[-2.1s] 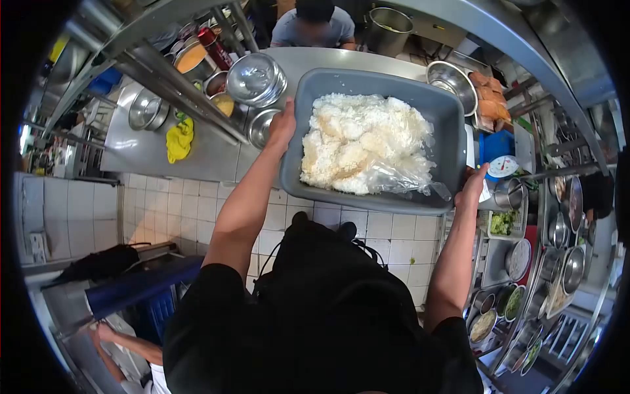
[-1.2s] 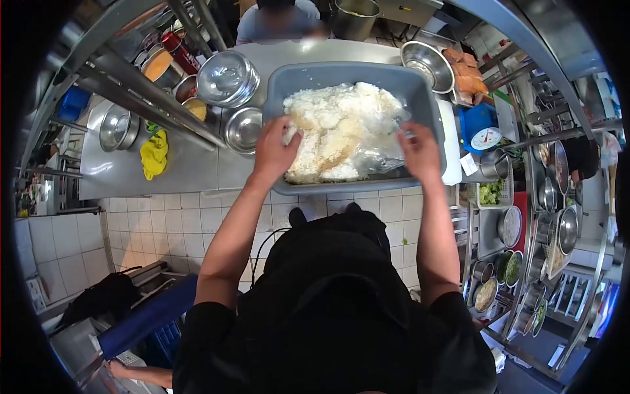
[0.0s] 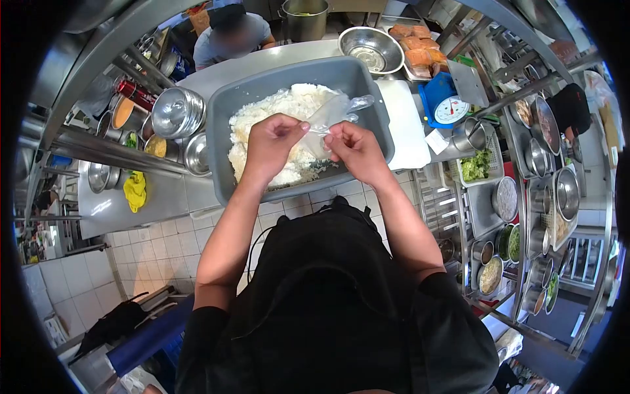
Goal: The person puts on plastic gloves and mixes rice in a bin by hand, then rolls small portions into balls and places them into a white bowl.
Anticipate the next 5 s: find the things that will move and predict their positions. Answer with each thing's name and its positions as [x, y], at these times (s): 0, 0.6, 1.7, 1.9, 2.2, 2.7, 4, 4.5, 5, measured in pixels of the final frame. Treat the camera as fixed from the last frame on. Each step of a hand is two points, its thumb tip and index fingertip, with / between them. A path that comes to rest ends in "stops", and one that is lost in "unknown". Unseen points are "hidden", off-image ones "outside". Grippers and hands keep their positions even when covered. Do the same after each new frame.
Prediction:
clear plastic glove: [333, 118] [313, 133] [243, 140] [233, 142] hidden hidden hidden hidden hidden
clear plastic glove: hidden hidden hidden hidden hidden [315, 119] [253, 100] [249, 97] [320, 90]
left hand: [309, 127]/[303, 128] [300, 179]/[308, 169] [220, 129]/[249, 102] [213, 114]/[236, 93] [184, 139]/[212, 115] [215, 149]/[237, 146] [222, 101]/[227, 95] [198, 90]/[179, 63] [294, 130]/[295, 128]
right hand: [328, 137]/[327, 140] [304, 167]/[298, 158] [265, 180]/[260, 174] [259, 183]/[257, 179] [289, 155]/[287, 153] [288, 99]/[285, 86] [267, 88]/[282, 84] [282, 77]/[284, 83] [361, 74]/[352, 68]

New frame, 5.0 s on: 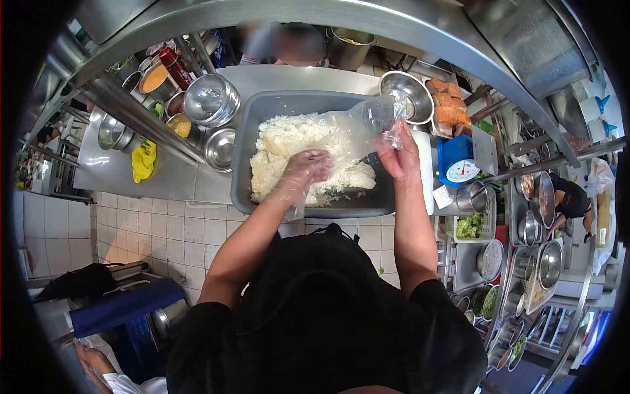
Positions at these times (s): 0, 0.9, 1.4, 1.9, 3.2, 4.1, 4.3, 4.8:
clear plastic glove: [362, 128] [411, 165] [405, 139] [387, 149] [333, 150] [293, 142] [291, 139] [283, 129]
left hand: [327, 157]/[326, 154] [363, 155]/[368, 148] [392, 159]/[383, 129] [300, 92]/[296, 88] [310, 154]/[309, 153] [263, 148]/[263, 147] [264, 144]/[264, 143] [249, 135]/[247, 126]
right hand: [402, 125]/[396, 116] [464, 145]/[450, 124] [440, 135]/[425, 115] [426, 138]/[421, 129] [459, 158]/[426, 156] [401, 237]/[416, 249] [442, 234]/[431, 222] [453, 220]/[441, 204]

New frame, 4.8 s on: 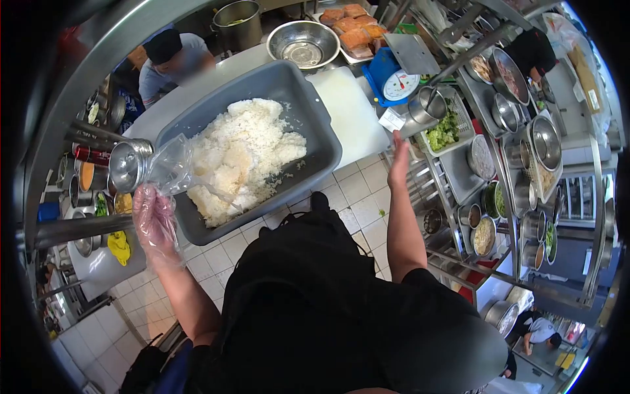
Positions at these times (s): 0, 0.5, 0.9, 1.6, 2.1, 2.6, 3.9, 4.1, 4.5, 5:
clear plastic glove: [174, 165] [181, 160] [210, 156] [221, 160] [267, 142] [271, 126] hidden hidden hidden hidden
left hand: [151, 192]/[146, 185] [168, 178]/[164, 171] [223, 164]/[226, 161] [257, 198]/[259, 186] [290, 181]/[296, 168] [302, 170]/[305, 167] [210, 211]/[210, 220] stops
right hand: [410, 143]/[392, 131] [382, 183]/[386, 179] [255, 160]/[240, 156] [251, 145]/[240, 139] [281, 122]/[262, 124] [285, 97]/[259, 102] [266, 116]/[269, 100] [258, 101]/[264, 87] [251, 83]/[263, 90] [276, 164]/[262, 113]

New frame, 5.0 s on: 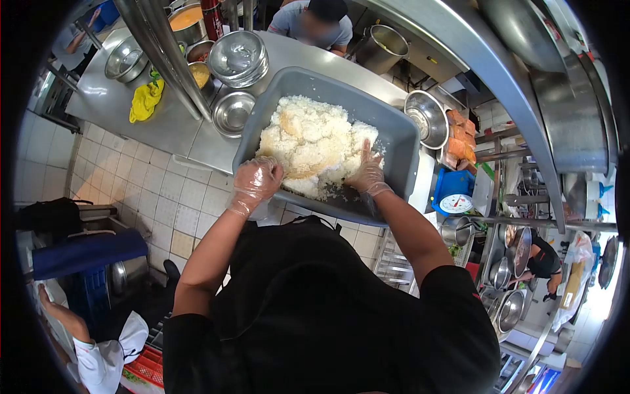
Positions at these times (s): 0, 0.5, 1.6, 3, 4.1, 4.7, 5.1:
right hand: [346, 181]/[373, 139] [379, 144]/[385, 149] [379, 145]/[382, 150] [366, 161]/[382, 160] [383, 142]/[377, 127] [356, 164]/[344, 146] [364, 144]/[375, 134]

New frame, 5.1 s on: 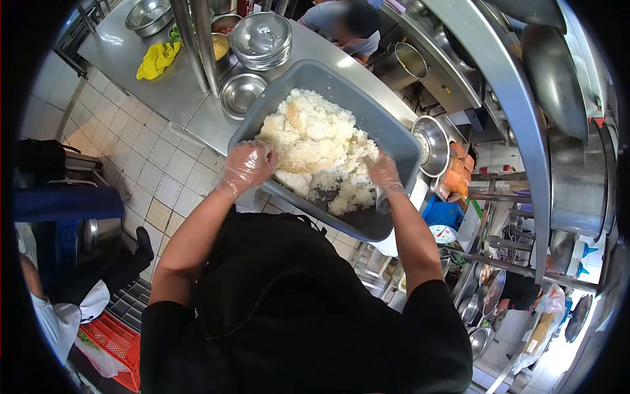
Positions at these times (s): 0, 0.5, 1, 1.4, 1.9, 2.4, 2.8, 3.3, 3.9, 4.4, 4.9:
left hand: [275, 154]/[268, 155] [276, 153]/[267, 156] [275, 154]/[265, 156] [275, 153]/[266, 157] [275, 154]/[266, 155] [276, 155]/[267, 155] [277, 153]/[269, 154] [277, 152]/[267, 155] [277, 153]/[266, 154] [274, 148]/[263, 151] [359, 160]/[361, 139]
right hand: [365, 155]/[378, 148] [392, 156]/[394, 153] [353, 167]/[360, 145] [360, 154]/[367, 140] [352, 188]/[373, 168] [357, 174]/[365, 163] [374, 167]/[377, 152] [355, 178]/[353, 172] [312, 178]/[303, 139] [332, 149]/[330, 134] [349, 172]/[358, 168]

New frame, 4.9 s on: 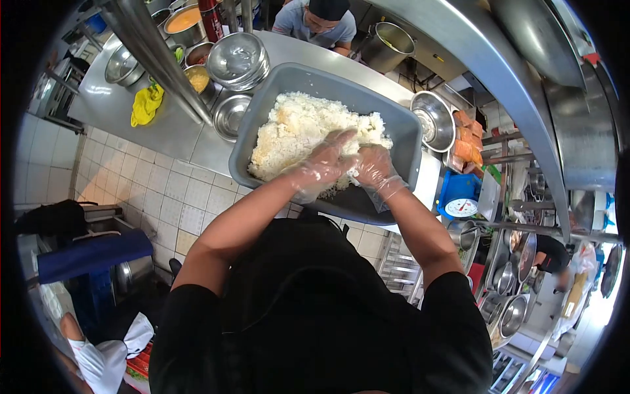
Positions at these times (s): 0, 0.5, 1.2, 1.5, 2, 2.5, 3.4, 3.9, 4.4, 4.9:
left hand: [356, 155]/[355, 133] [316, 144]/[308, 142] [316, 175]/[320, 157] [310, 147]/[312, 137] [283, 162]/[280, 120] [280, 150]/[280, 136] [284, 130]/[286, 107] [281, 151]/[283, 126] [272, 142]/[277, 129] [307, 143]/[296, 100]
right hand: [353, 166]/[361, 161] [381, 151]/[388, 146] [373, 148]/[381, 159] [361, 151]/[371, 147] [315, 172]/[308, 159] [351, 160]/[370, 162] [331, 158]/[345, 136] [368, 149]/[375, 130] [368, 157]/[386, 135] [351, 176]/[358, 155]

